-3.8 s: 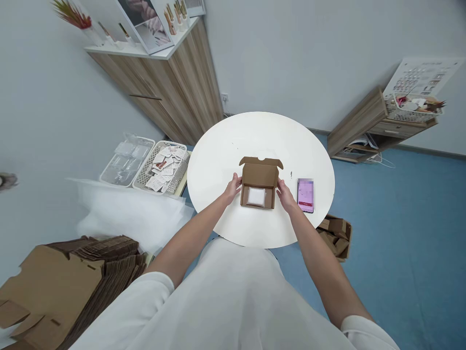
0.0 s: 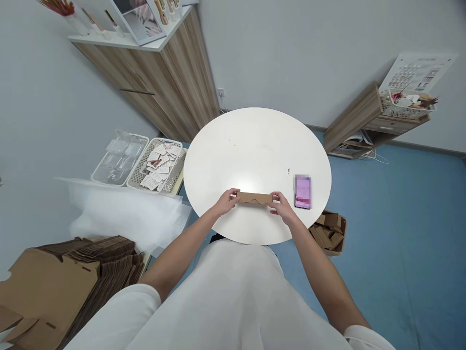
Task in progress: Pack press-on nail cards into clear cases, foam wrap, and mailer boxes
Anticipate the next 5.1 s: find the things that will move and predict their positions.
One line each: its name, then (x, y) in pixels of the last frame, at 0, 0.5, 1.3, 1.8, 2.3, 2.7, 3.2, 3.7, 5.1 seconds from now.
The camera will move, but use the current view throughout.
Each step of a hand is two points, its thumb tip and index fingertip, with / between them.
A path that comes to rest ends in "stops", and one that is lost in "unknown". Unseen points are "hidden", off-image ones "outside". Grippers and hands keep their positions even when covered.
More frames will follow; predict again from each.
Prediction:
brown cardboard mailer box: (255, 199) (250, 205) (259, 216) (253, 216) (304, 240) (331, 228) stops
left hand: (239, 197)/(240, 191) (233, 216)/(234, 208) (237, 217)/(238, 206) (256, 224)/(254, 209) (349, 254)/(342, 239) (373, 258)/(370, 243) (294, 225)/(290, 218) (212, 226)/(212, 219) (160, 171)/(156, 164)
right hand: (270, 204)/(271, 195) (261, 222)/(263, 215) (262, 224)/(266, 213) (280, 227)/(282, 218) (368, 270)/(372, 265) (389, 278)/(403, 278) (323, 237)/(323, 227) (239, 232)/(237, 225) (156, 167)/(158, 161)

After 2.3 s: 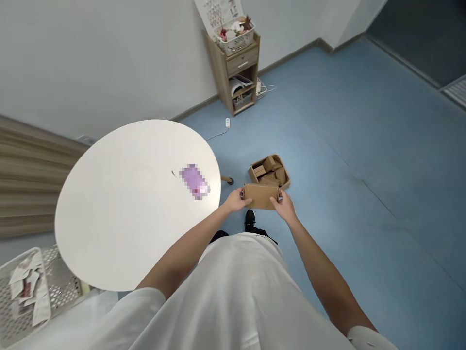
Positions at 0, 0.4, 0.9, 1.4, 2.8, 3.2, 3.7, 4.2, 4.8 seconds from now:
brown cardboard mailer box: (261, 196) (271, 170) stops
white card with red press-on nails: hidden hidden hidden hidden (28, 295) (33, 293) (3, 317) (64, 295) (90, 287)
left hand: (252, 201)/(248, 191) (268, 188)/(266, 176) (190, 225)/(191, 218) (122, 297)/(126, 286) (38, 295)/(29, 292) (36, 297)/(33, 295) outside (53, 304)/(61, 295) (72, 299)/(87, 286)
right hand: (273, 199)/(278, 190) (287, 191)/(299, 181) (217, 213)/(219, 200) (142, 282)/(144, 273) (18, 302)/(20, 292) (29, 295)/(37, 284) (7, 314)/(17, 300) (60, 298)/(75, 285) (94, 293)/(113, 282)

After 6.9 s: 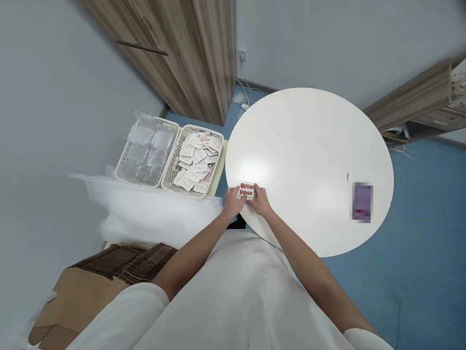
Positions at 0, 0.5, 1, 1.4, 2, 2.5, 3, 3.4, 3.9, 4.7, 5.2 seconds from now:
white card with red press-on nails: (247, 191) (246, 188) (243, 180) stops
clear hinged plastic case: hidden hidden hidden hidden hidden hidden hidden hidden (159, 141) (161, 202) (228, 247)
left hand: (245, 196)/(240, 187) (243, 198)/(240, 184) (240, 189)/(237, 176) (238, 187)/(233, 174) (228, 230)/(223, 220) (190, 259)/(186, 244) (169, 234)/(168, 219) (147, 173)/(148, 168) (142, 146)/(154, 143) (147, 213)/(147, 200) (219, 262)/(217, 244)
right hand: (247, 201)/(254, 184) (245, 203)/(253, 186) (243, 195)/(252, 177) (250, 196)/(258, 179) (273, 223)/(272, 210) (215, 237)/(216, 229) (190, 206)/(193, 199) (167, 157)/(166, 147) (168, 148)/(166, 137) (167, 202)/(174, 186) (239, 260)/(249, 236)

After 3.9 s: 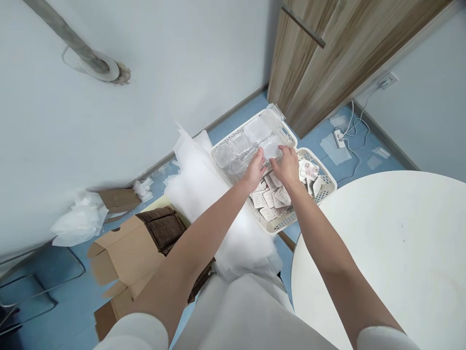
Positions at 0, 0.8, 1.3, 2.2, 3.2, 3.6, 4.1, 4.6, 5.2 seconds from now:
clear hinged plastic case: (271, 149) (261, 246) outside outside outside outside outside outside (372, 339)
left hand: (258, 148)/(264, 146) (246, 255)/(245, 228) outside/(289, 343) outside outside outside outside outside/(361, 329) (346, 333)/(353, 314)
right hand: (272, 159)/(278, 147) (269, 255)/(281, 235) outside outside outside outside outside outside outside/(368, 340)

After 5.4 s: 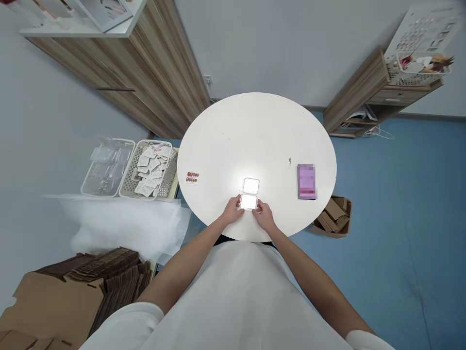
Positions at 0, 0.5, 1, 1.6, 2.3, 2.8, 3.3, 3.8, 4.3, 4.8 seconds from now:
white card with red press-on nails: (192, 177) (192, 177) (192, 177) (191, 179) (190, 179) (200, 188) (237, 206) (249, 204) stops
left hand: (243, 211)/(244, 202) (241, 214)/(239, 198) (188, 186)/(185, 178) (188, 188)/(189, 178) (187, 187)/(188, 178) (195, 189)/(196, 182) (232, 210)/(233, 200) (245, 211)/(247, 205) (245, 212)/(247, 202) (238, 207)/(239, 200)
right hand: (254, 210)/(254, 201) (254, 212)/(260, 199) (203, 191)/(208, 184) (193, 187)/(200, 178) (194, 181)/(195, 179) (203, 189)/(207, 187) (243, 212)/(247, 205) (255, 213)/(254, 204) (253, 214)/(255, 202) (257, 209)/(260, 198)

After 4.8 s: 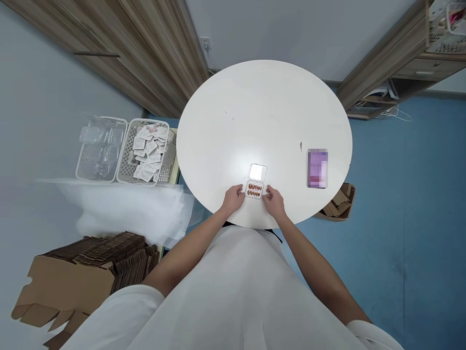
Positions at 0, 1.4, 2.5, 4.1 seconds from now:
white card with red press-on nails: (254, 191) (243, 203) (261, 206) (185, 152)
clear hinged plastic case: (255, 185) (243, 203) (262, 206) (185, 150)
left hand: (243, 194)/(244, 187) (234, 201)/(236, 194) (256, 211)/(255, 208) (187, 163)/(184, 151)
right hand: (264, 196)/(266, 185) (258, 202)/(256, 190) (271, 211)/(275, 196) unknown

